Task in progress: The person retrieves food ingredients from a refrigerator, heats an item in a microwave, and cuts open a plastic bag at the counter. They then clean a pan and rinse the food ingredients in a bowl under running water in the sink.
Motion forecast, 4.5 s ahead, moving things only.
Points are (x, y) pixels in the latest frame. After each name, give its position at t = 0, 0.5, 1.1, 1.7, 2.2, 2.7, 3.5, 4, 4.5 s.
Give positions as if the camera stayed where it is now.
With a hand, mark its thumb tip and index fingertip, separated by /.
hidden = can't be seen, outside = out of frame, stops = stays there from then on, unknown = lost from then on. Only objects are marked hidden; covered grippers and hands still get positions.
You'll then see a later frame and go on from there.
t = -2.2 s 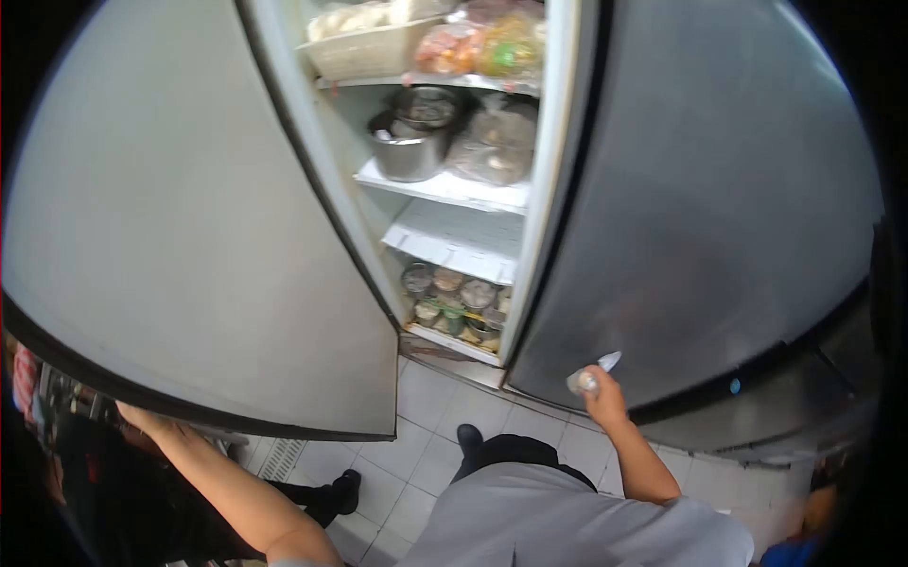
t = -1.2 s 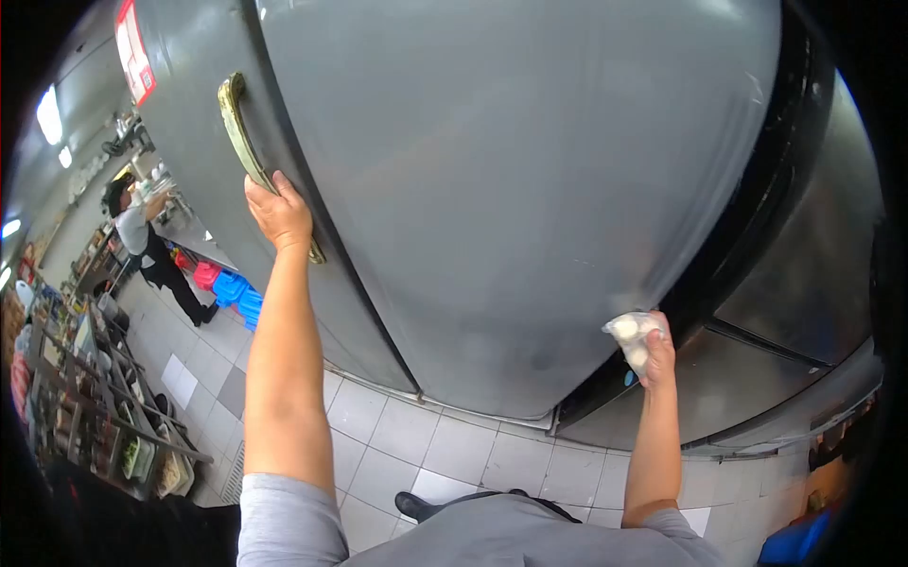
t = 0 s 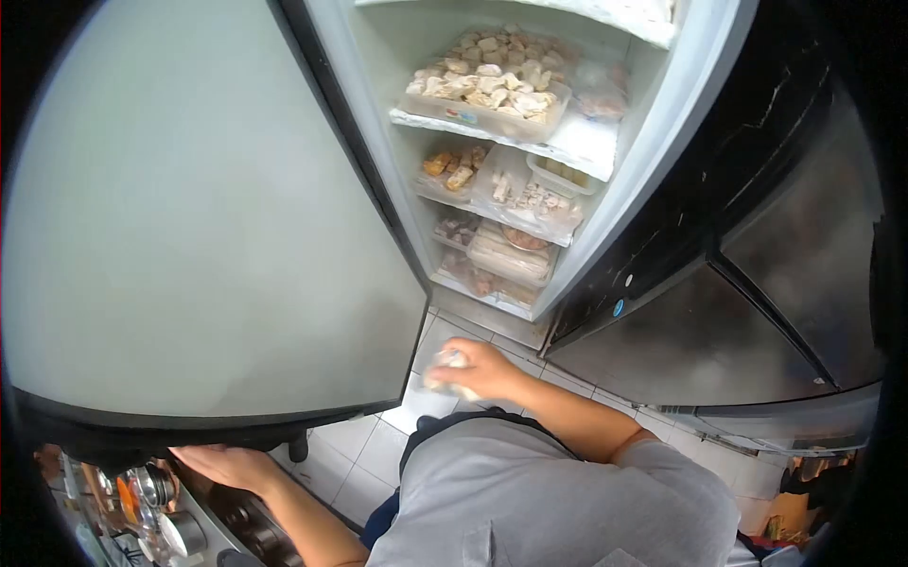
plain grey freezer door: (199, 234) (210, 209) (210, 209) (210, 209) (210, 209) (211, 212) (258, 240) (490, 99) (490, 99)
small clear plastic bag of white balls: (448, 371) (317, 391) (272, 431) (282, 409) (266, 432) (195, 399) (374, 439) (404, 515) (358, 494)
yellow food roll: hidden hidden hidden hidden hidden (533, 206) (555, 408) (485, 372) (501, 309)
left hand: (197, 436)/(174, 435) (309, 381)/(308, 361) (256, 425)/(261, 419) (271, 398)/(265, 393) (259, 423)/(250, 419) (178, 391)/(181, 376) (357, 422)/(361, 415) (392, 500)/(398, 501) (343, 485)/(342, 483)
right hand: (434, 370)/(442, 356) (320, 406)/(318, 363) (564, 159)/(575, 160) (569, 149)/(579, 142) (566, 149)/(578, 138) (550, 227)/(547, 224) (536, 388)/(538, 385) (494, 385)/(488, 364) (494, 318)/(507, 315)

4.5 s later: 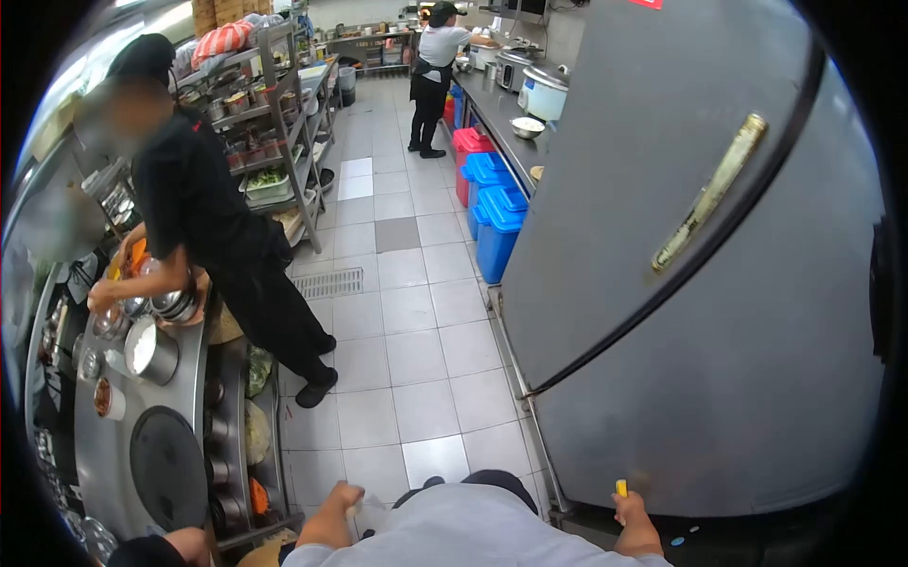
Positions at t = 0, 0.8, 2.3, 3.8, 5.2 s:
small clear plastic bag of white balls: (363, 507) (348, 382) hidden (340, 89) hidden
yellow food roll: (621, 490) (496, 274) (443, 128) (410, 54) hidden
left hand: (361, 492)/(356, 486) (350, 362)/(338, 369) (353, 160)/(351, 166) (346, 88)/(342, 90) unknown
right hand: (614, 493)/(618, 496) (492, 278)/(504, 276) (439, 129)/(447, 132) (408, 55)/(408, 56) unknown

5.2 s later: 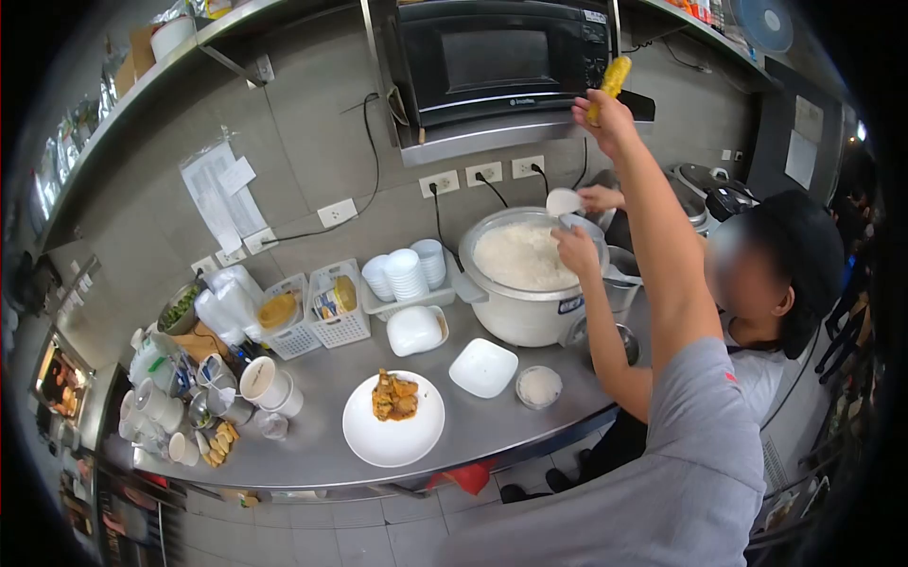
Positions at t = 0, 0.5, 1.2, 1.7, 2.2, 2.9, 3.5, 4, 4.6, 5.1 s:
small clear plastic bag of white balls: hidden hidden (281, 452) (354, 466) (351, 503) (357, 481) (360, 483) (362, 485) outside hidden
black microwave door: (490, 57) (490, 57) (490, 57) (491, 94) (518, 74) (493, 61) (493, 61) (493, 61) hidden hidden

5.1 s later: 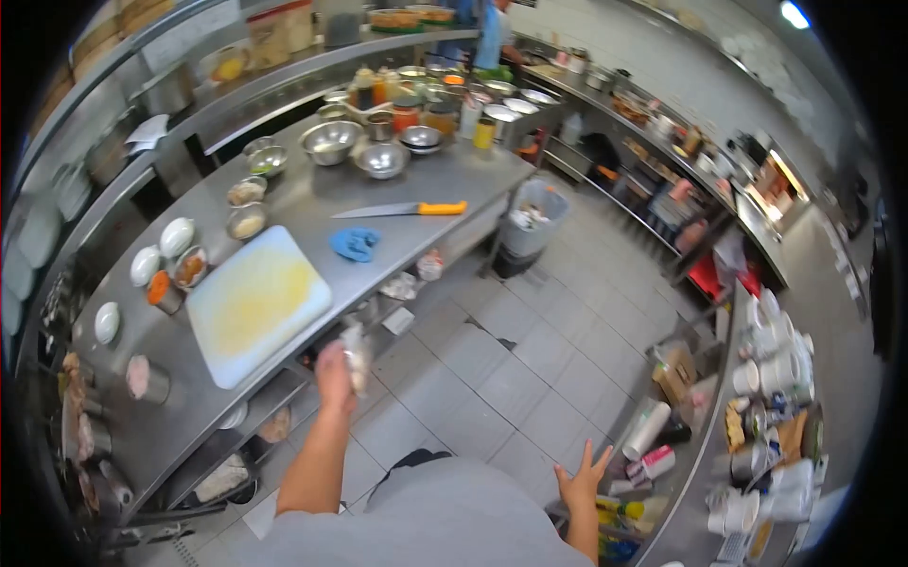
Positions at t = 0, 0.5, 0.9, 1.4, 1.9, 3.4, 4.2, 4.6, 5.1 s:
small clear plastic bag of white balls: (355, 357) (248, 316) (261, 305) (355, 241) (312, 242) (297, 245) (318, 248) (334, 235) (341, 234)
kitchen knife with orange handle: (414, 210) (414, 210) (413, 211) (400, 231) (383, 238) (324, 276) (342, 244) (358, 237) (358, 237)
left hand: (339, 345)/(342, 338) (246, 322)/(238, 314) (267, 309)/(254, 302) (354, 246)/(350, 238) (301, 244)/(299, 248) (279, 264)/(280, 263) (328, 259)/(322, 232) (339, 243)/(334, 229) (343, 236)/(335, 227)
right hand: (559, 468)/(594, 438) (483, 351)/(488, 330) (437, 203)/(438, 183) (425, 225)/(427, 222) (393, 229)/(393, 213) (343, 290)/(329, 268) (360, 248)/(353, 232) (412, 152)/(410, 141) (430, 137)/(431, 136)

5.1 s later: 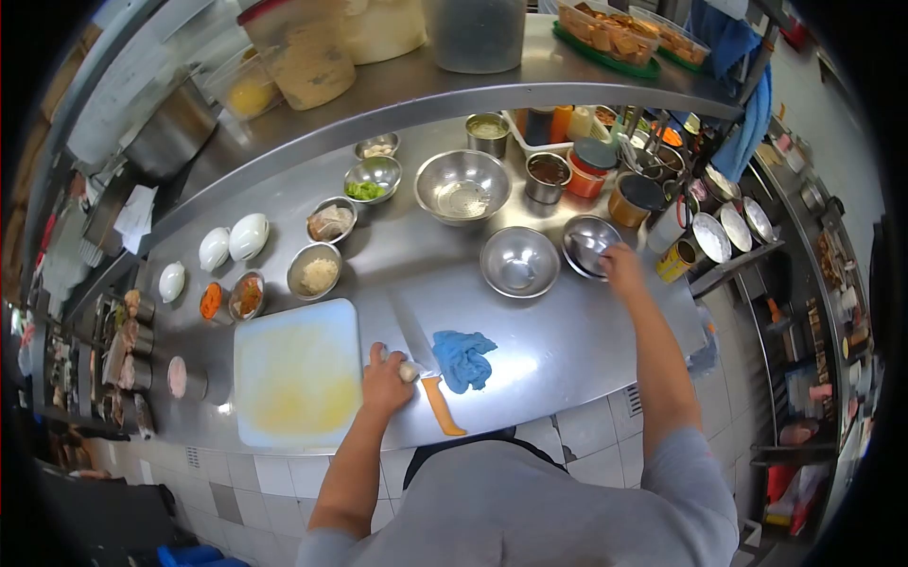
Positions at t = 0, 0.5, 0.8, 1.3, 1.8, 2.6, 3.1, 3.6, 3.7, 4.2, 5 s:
small clear plastic bag of white balls: (406, 370) (401, 369) (411, 344) (441, 355) (445, 345) (409, 290) (397, 271) (465, 240) (471, 248) (511, 305) hidden
small steel mixing bowl: (592, 241) (647, 323) (472, 344) (446, 345) (447, 345) (440, 326) (384, 229) (397, 204) stops
medium steel mixing bowl: (519, 262) (519, 262) (519, 262) (519, 262) (519, 262) (519, 262) (519, 262) (519, 262) (519, 262) (546, 277) (601, 239)
left hand: (407, 376)/(403, 355) (411, 371)/(399, 355) (426, 343)/(407, 325) (422, 344)/(421, 338) (432, 333)/(426, 332) (413, 331)/(414, 337) (388, 242)/(390, 247) (467, 200)/(462, 221) (480, 207)/(473, 228) (530, 275)/(526, 282) (613, 350)/(614, 355)
right hand: (602, 260)/(606, 256) (642, 337)/(646, 328) (496, 380)/(485, 377) (467, 384)/(453, 379) (468, 383)/(459, 379) (458, 370)/(453, 357) (482, 367)/(492, 343) (489, 365)/(500, 343) unknown

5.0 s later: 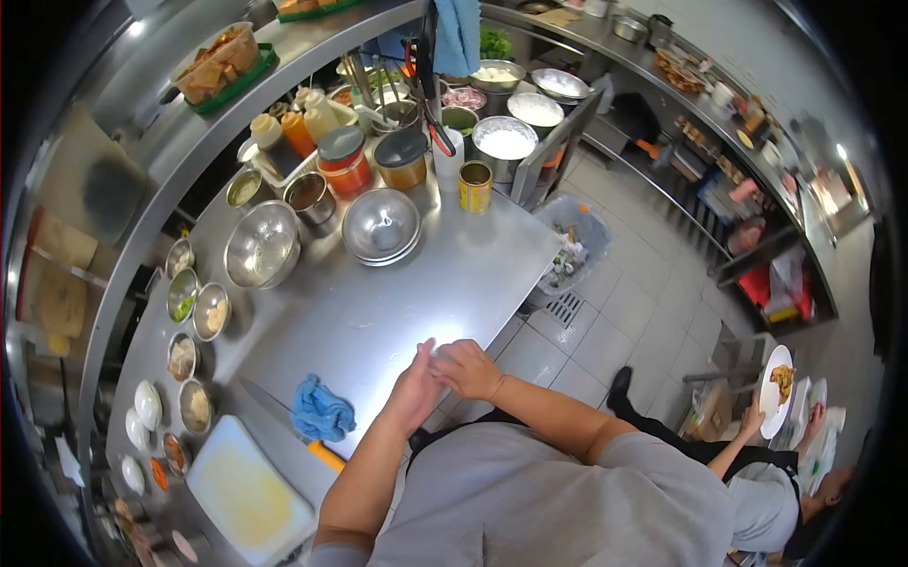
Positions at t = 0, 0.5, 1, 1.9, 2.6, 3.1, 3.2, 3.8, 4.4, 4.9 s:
steel container of pink meat: (187, 547) (187, 547) (187, 547) (185, 544) (275, 560) (397, 554) (434, 529) (617, 240) (654, 148) (638, 66)
left hand: (417, 342)/(436, 336) (393, 396)/(357, 386) (361, 464)/(327, 464) (194, 549)/(194, 549) (229, 516)/(228, 508) (411, 530)/(406, 513) (441, 521)/(435, 502) (613, 256)/(611, 248) (657, 153)/(650, 153) (639, 71)/(632, 72)
right hand: (439, 371)/(425, 354) (590, 209)/(590, 207) (554, 243)/(563, 223) (451, 458)/(460, 439) (528, 503)/(540, 493) (631, 465)/(636, 465) (645, 442)/(649, 440) (690, 422)/(688, 426) (706, 258)/(706, 260) (654, 78)/(648, 67)

